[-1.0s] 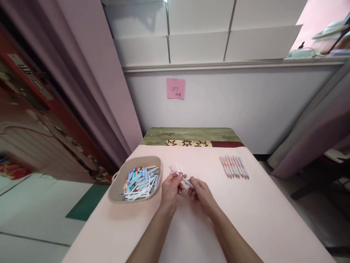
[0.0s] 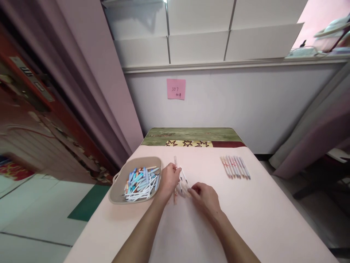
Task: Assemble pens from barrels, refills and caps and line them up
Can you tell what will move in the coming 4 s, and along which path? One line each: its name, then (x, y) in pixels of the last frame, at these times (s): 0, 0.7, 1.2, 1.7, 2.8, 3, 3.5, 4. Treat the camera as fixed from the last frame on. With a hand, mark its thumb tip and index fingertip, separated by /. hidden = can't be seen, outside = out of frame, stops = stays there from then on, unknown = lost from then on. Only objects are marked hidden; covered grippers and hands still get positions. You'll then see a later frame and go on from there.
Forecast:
pink pen barrel: (176, 167) (171, 183) (168, 181) (168, 181) hidden hidden hidden hidden
peach patterned pen: (226, 168) (226, 168) (226, 168) (223, 165) (184, 179) (183, 178) (185, 180) (185, 181)
left hand: (181, 168)/(179, 171) (174, 192)/(173, 193) (173, 196)/(171, 196) (176, 190)/(175, 194) (185, 174)/(184, 177) stops
right hand: (192, 189)/(192, 193) (182, 182)/(185, 184) (193, 166)/(196, 169) (228, 170)/(228, 171) (192, 181)/(191, 187) (191, 183)/(191, 188) (192, 182)/(190, 188) (192, 181)/(190, 191)

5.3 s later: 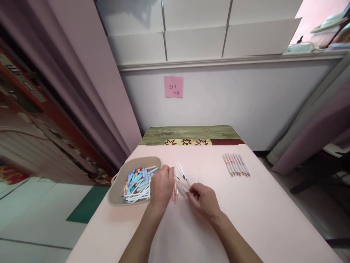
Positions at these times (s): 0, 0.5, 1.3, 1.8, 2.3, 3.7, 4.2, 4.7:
pink patterned pen: (227, 165) (227, 165) (178, 187) (175, 189) (177, 185) (162, 173) (168, 184) hidden
left hand: (172, 169)/(173, 174) (178, 174)/(176, 173) (183, 183)/(184, 181) (178, 180)/(178, 182) (177, 175)/(176, 178) (173, 172)/(170, 174) (171, 194)/(170, 195) (173, 196)/(170, 194)
right hand: (188, 194)/(189, 196) (211, 174)/(211, 176) (187, 193)/(188, 197) (182, 190)/(181, 198) (183, 190)/(185, 191) (193, 187)/(196, 189) (193, 180)/(194, 184) (211, 187)/(208, 185)

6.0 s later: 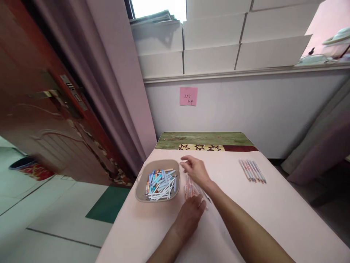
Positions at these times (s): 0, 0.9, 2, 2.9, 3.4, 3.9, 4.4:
pale pink patterned pen: (244, 170) (244, 170) (203, 171) (208, 175) (207, 175) (206, 173) (203, 171)
left hand: (201, 207)/(208, 204) (206, 204)/(210, 202) (209, 168)/(206, 168) (210, 167)/(208, 170) (210, 168)/(207, 171) (208, 167)/(205, 169) (210, 169)/(207, 170)
right hand: (183, 162)/(181, 160) (207, 173)/(208, 175) (213, 176)/(214, 180) (213, 179)/(215, 178) (215, 174)/(211, 185) (212, 179)/(213, 179) (215, 174)/(214, 180)

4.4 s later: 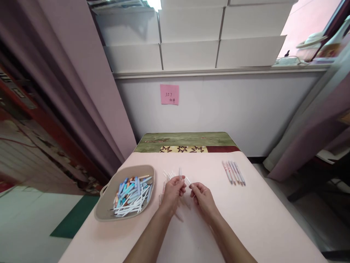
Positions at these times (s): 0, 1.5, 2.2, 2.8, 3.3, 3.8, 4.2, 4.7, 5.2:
white pen with red pattern: (227, 172) (226, 171) (181, 198) (181, 191) (179, 189) (171, 184) (163, 192) hidden hidden
left hand: (185, 179)/(184, 179) (169, 200)/(167, 198) (181, 186)/(181, 188) (182, 183)/(181, 184) (181, 183)/(181, 185) (173, 176)/(173, 180) (170, 195)/(166, 191) (172, 204)/(169, 202) (169, 203)/(168, 201)
right hand: (191, 184)/(190, 190) (230, 177)/(229, 177) (188, 192)/(185, 207) (189, 191)/(186, 199) (185, 198)/(188, 199) (187, 196)/(189, 197) (190, 185)/(192, 191) (191, 197)/(194, 203) (234, 178)/(237, 178)

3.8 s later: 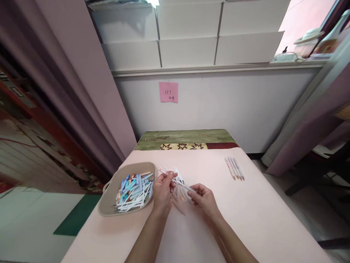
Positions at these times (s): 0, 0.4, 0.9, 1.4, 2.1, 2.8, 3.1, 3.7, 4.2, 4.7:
white pen with red pattern: (172, 179) (165, 187) hidden hidden hidden hidden hidden hidden hidden hidden
lilac patterned pen: (230, 169) (230, 169) (230, 169) (230, 166) (182, 188) (184, 185) (183, 185) (184, 184) (162, 173) (166, 192)
left hand: (174, 171)/(175, 175) (172, 190)/(168, 186) (174, 199)/(171, 196) (171, 197)/(170, 196) (181, 179)/(182, 180) (184, 178)/(183, 179) (183, 177)/(182, 178) (183, 176)/(181, 178) (171, 172)/(168, 175) (172, 200)/(168, 192)
right hand: (188, 190)/(190, 191) (191, 180)/(193, 186) (192, 192)/(195, 197) (233, 173)/(236, 173) (190, 182)/(183, 199) (188, 189)/(189, 190) (188, 190)/(189, 190) (192, 184)/(188, 195) (194, 186)/(197, 189) (191, 188)/(195, 195)

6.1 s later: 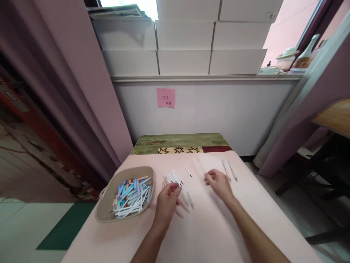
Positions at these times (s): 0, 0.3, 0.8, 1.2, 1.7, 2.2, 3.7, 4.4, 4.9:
pale blue patterned pen: (203, 168) (177, 183) (184, 178) (181, 180) (179, 179) (173, 175) hidden hidden hidden
left hand: (181, 188)/(180, 186) (181, 178)/(180, 178) (185, 174)/(183, 176) (183, 175)/(181, 177) (181, 174)/(179, 177) (177, 170)/(175, 173) (170, 212)/(170, 203) (168, 218)/(170, 208) (168, 218)/(168, 207)
right hand: (207, 175)/(207, 178) (186, 182)/(183, 194) (192, 179)/(189, 190) (188, 183)/(187, 188) (186, 187)/(189, 187) (189, 185)/(191, 186) (183, 195)/(178, 195) (181, 191)/(179, 193) (184, 173)/(185, 174)

